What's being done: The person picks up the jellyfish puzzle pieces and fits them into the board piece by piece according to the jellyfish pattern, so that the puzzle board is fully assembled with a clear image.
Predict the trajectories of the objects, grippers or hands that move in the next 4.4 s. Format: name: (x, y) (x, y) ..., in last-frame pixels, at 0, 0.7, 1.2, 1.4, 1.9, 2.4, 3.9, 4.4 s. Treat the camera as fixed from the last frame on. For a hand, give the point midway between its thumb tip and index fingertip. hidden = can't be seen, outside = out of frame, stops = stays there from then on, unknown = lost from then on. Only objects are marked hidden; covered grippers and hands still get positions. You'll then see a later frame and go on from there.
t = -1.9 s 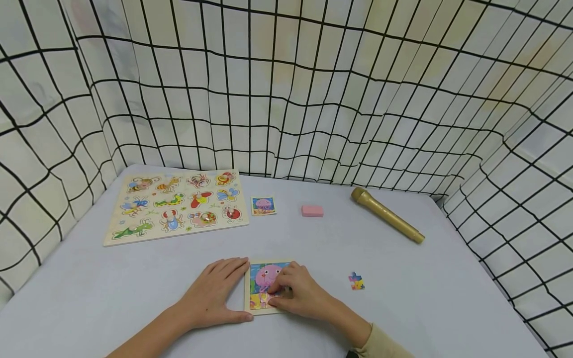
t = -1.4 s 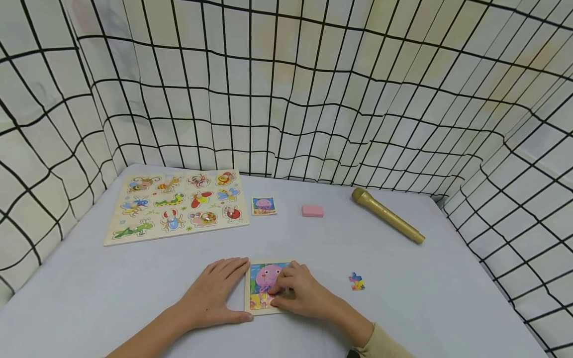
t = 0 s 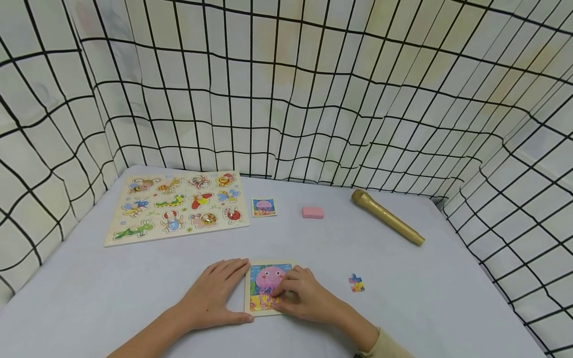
blue, purple and yellow jigsaw corner piece: (356, 283) (356, 283) (356, 282) (357, 281) (357, 283) (358, 282) (349, 281) (337, 282)
right hand: (262, 302) (295, 285) (327, 277) (335, 277) (345, 279) (343, 280) (337, 271) (325, 271)

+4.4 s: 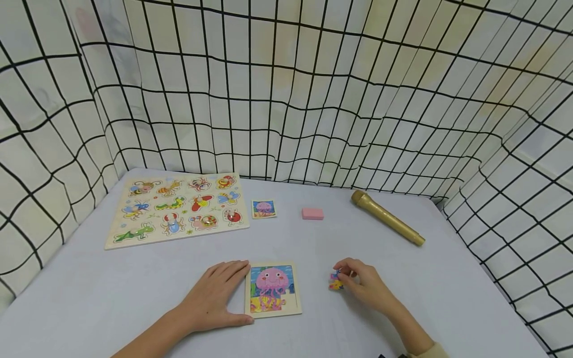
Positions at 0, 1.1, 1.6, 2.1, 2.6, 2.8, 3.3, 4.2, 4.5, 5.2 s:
blue, purple and yellow jigsaw corner piece: (337, 282) (299, 292) (291, 297) (289, 298) (288, 299) (288, 301) (288, 302) (287, 302) (287, 303) hidden
right hand: (325, 271) (288, 284) (279, 289) (276, 290) (274, 293) stops

